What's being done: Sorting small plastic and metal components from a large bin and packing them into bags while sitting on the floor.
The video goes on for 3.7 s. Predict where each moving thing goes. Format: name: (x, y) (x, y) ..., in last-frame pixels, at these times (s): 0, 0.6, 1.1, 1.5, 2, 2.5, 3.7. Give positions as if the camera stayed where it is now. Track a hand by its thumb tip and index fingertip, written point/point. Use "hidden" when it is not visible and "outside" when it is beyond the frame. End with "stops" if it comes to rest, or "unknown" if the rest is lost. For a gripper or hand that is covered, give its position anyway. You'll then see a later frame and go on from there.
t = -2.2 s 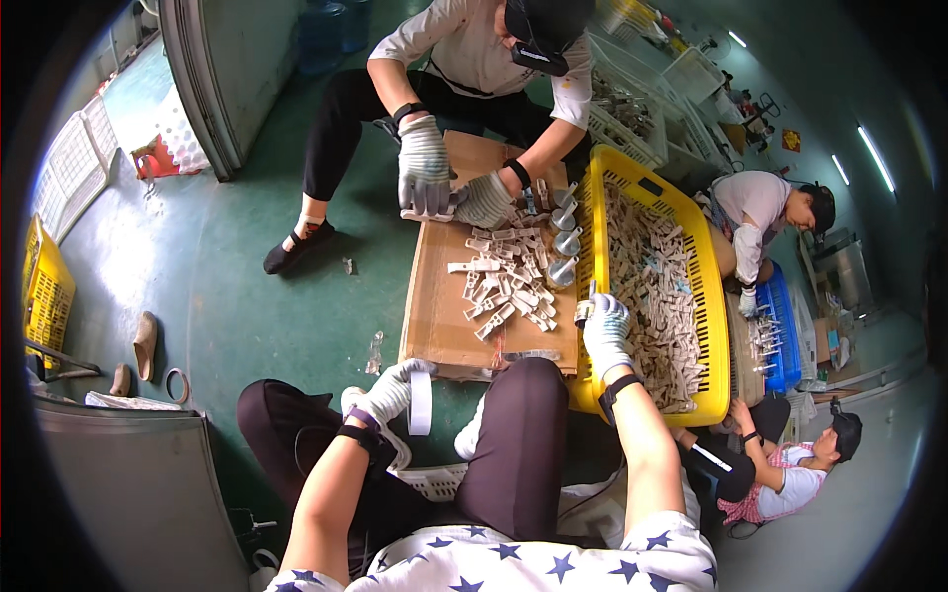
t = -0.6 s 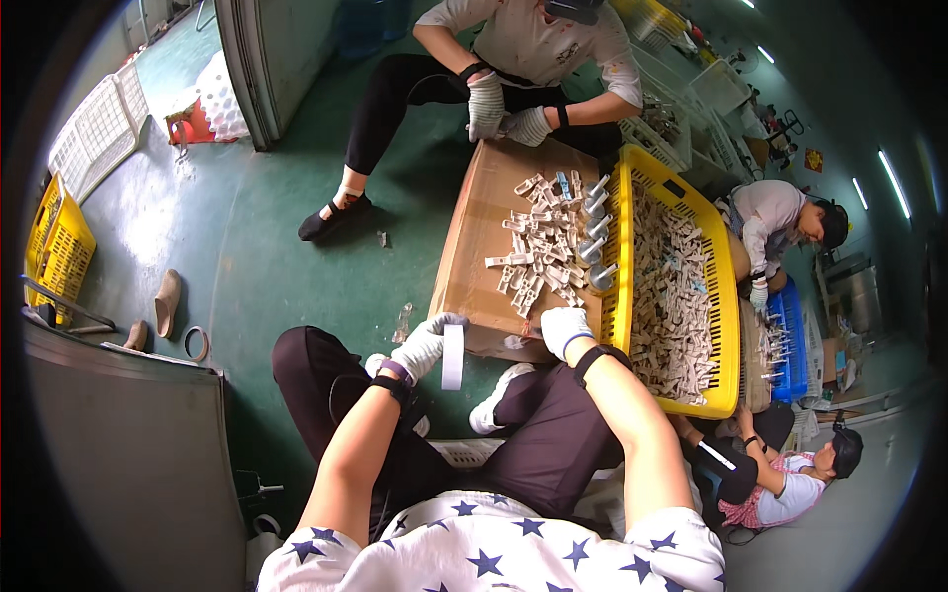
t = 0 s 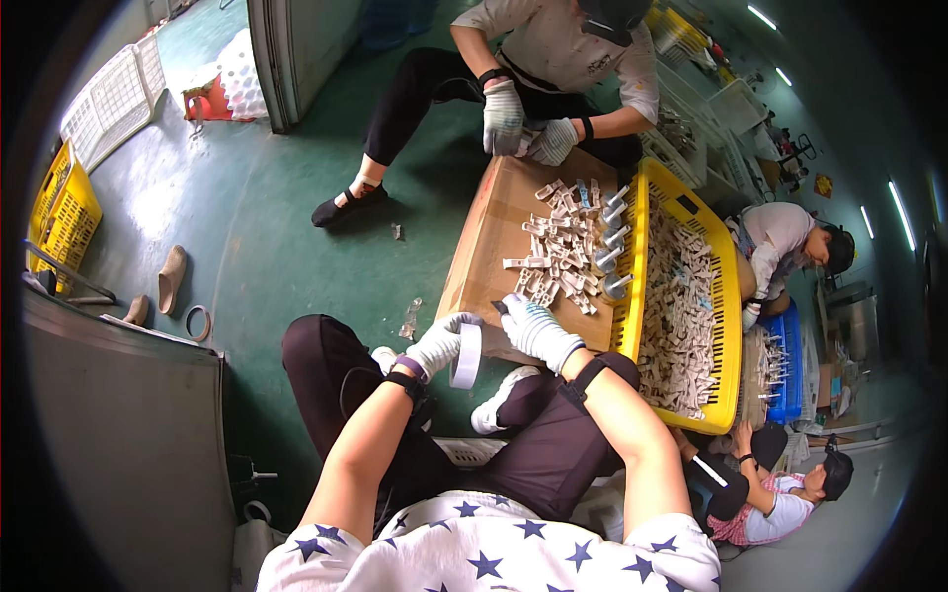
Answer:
white tape roll: (465, 355) (464, 358) (457, 358) (449, 376) (449, 377) (486, 337) (554, 231)
gray utility knife: (504, 309) (486, 311) hidden hidden hidden hidden (572, 314)
left hand: (479, 338)/(480, 323) (475, 342)/(477, 327) (469, 334)/(470, 320) (452, 354)/(467, 347) (456, 361)/(466, 339) (489, 320)/(505, 283) (542, 180)/(526, 147)
right hand: (505, 313)/(508, 306) (492, 315)/(495, 315) (482, 327)/(486, 323) (476, 321)/(480, 322) (480, 331)/(480, 324) (555, 301)/(568, 272) (546, 259)/(537, 236)

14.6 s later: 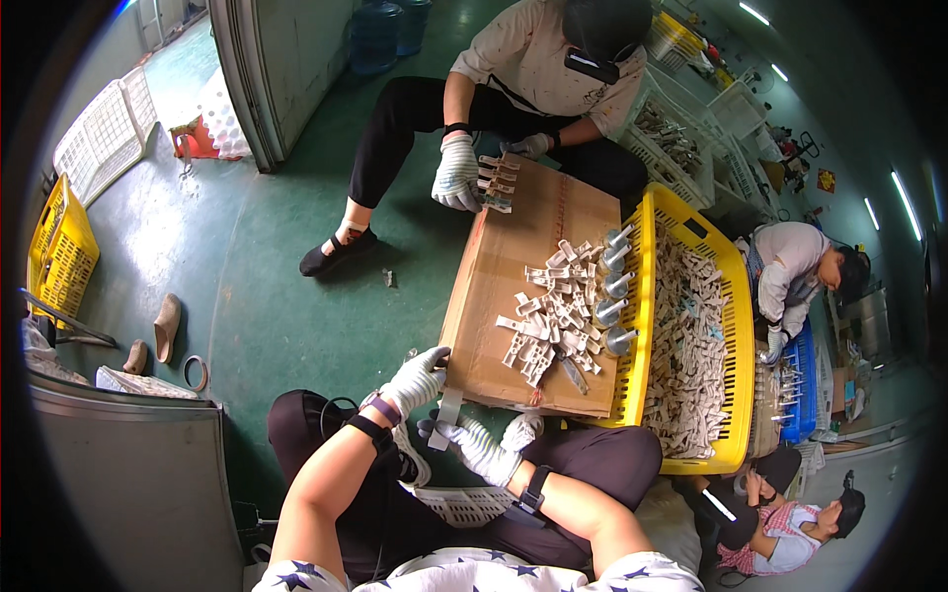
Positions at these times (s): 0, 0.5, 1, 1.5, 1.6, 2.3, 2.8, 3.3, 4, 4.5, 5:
left hand: (437, 374)/(449, 353) (437, 375)/(448, 353) (437, 374)/(449, 352) (439, 376)/(449, 353) (438, 375)/(448, 352) (438, 376)/(449, 353) (437, 375)/(450, 353) (440, 376)/(451, 353) (420, 398)/(440, 384) (437, 416)/(464, 398) (438, 417)/(464, 400)

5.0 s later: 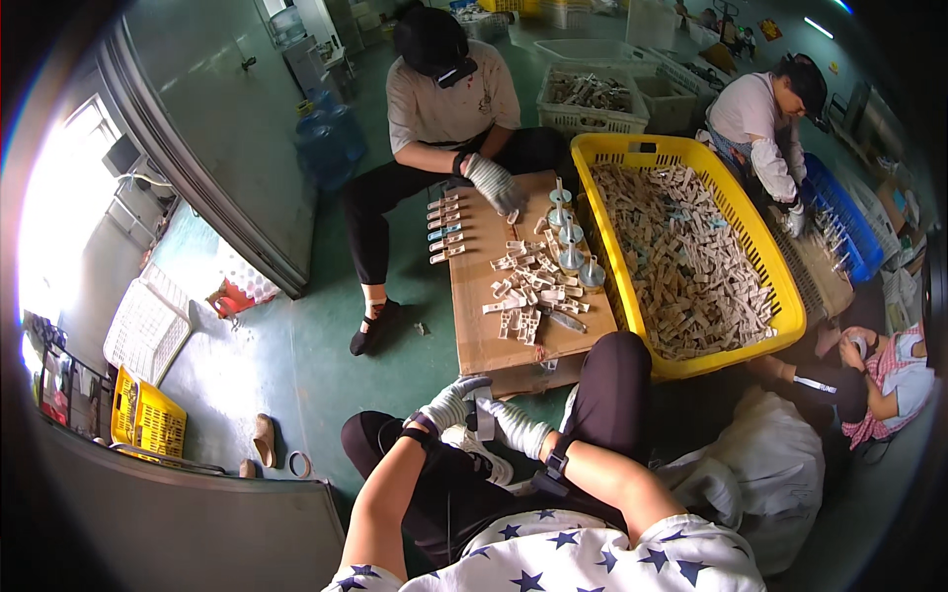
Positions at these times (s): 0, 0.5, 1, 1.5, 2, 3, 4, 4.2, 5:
gray utility knife: (566, 321) (566, 321) (566, 321) (566, 321) (566, 321) (567, 319) (642, 303) stops
pile of beige plastic clips: (536, 281) (536, 281) (536, 275) (537, 247) (534, 262) stops
left hand: (477, 406)/(490, 383) (486, 402)/(493, 386) (478, 383)/(483, 383) (486, 397)/(491, 391) (483, 388)/(485, 382) (470, 382)/(476, 382) stops
right hand: (482, 398)/(469, 404) (482, 409)/(481, 407) (516, 340)/(494, 329) (520, 280)/(511, 261) (554, 302)/(565, 297) (566, 328)/(560, 323) (638, 308)/(630, 301) stops

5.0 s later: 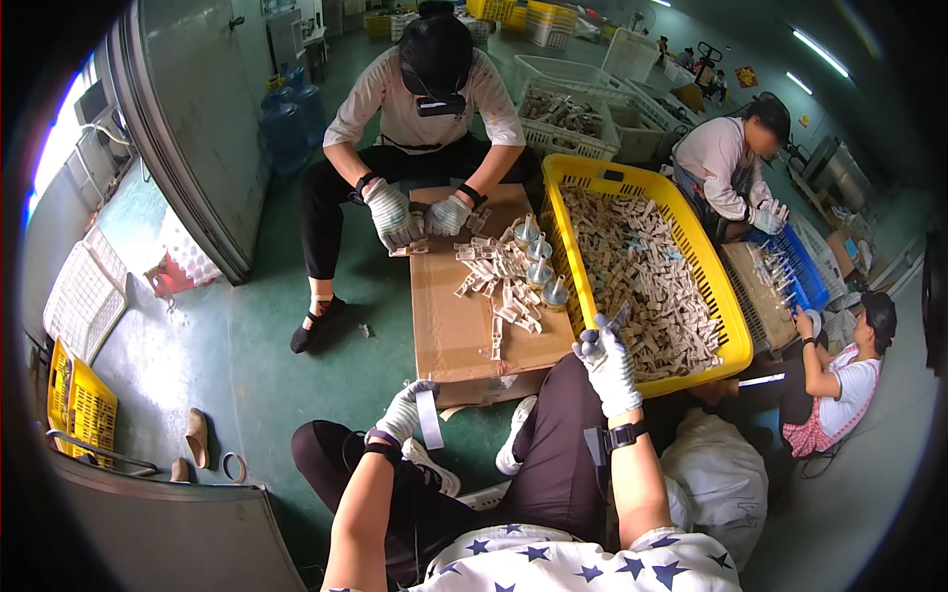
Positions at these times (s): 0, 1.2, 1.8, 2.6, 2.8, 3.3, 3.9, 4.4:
gray utility knife: (615, 323) (615, 321) (614, 320) (619, 320) (617, 320) (546, 317) (448, 359) (447, 363)
left hand: (428, 386)/(431, 385) (428, 385)/(430, 384) (427, 383)/(431, 382) (429, 383)/(432, 382) (428, 386)/(431, 381) (439, 395)/(435, 379) (446, 400)/(444, 384) (444, 406)/(446, 390)
right hand: (611, 329)/(600, 320) (609, 329)/(598, 322) (609, 329)/(598, 321) (611, 329)/(600, 321) (609, 330)/(598, 322) (546, 339)/(542, 333) (457, 365)/(455, 360) (457, 368)/(455, 363)

